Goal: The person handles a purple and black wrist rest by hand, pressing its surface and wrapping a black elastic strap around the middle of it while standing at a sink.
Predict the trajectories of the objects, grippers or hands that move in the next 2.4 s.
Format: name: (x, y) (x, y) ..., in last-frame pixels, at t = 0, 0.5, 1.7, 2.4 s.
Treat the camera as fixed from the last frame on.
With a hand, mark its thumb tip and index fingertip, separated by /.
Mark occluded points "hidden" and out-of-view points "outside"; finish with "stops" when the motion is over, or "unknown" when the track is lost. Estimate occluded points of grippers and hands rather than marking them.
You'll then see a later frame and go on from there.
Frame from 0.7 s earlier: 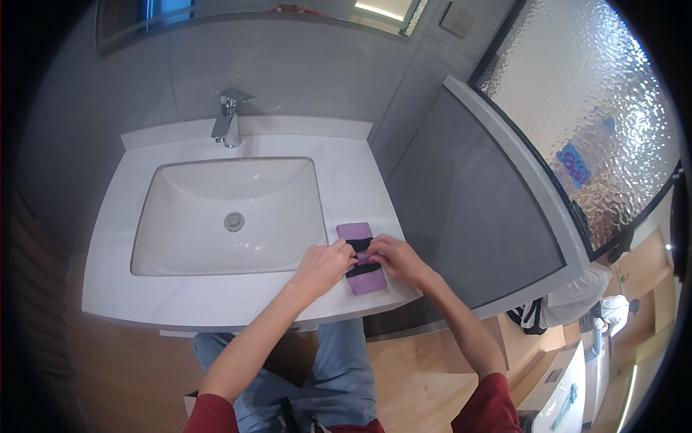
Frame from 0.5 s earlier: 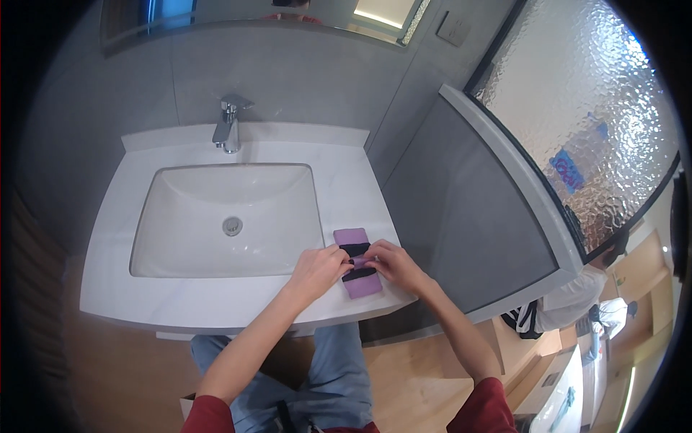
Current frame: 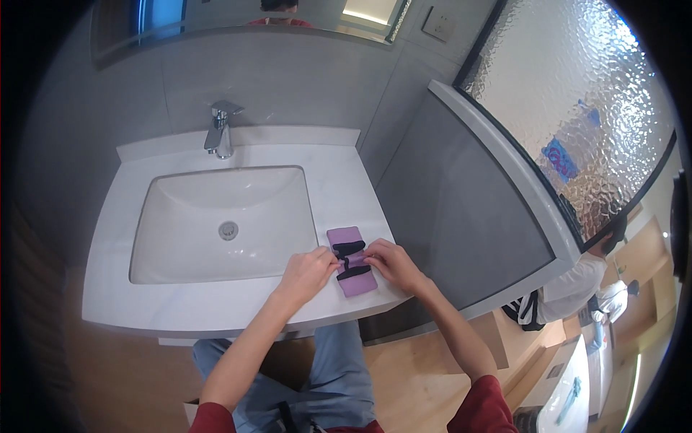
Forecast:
purple wrist rest with black strap: (351, 261) (348, 261) (349, 242) (345, 244)
left hand: (337, 267)/(331, 264) (349, 292)/(345, 281) (328, 231)/(332, 222) (323, 243)/(321, 238)
right hand: (368, 261)/(364, 253) (380, 295)/(370, 283) (356, 225)/(351, 221) (359, 259)/(355, 237)

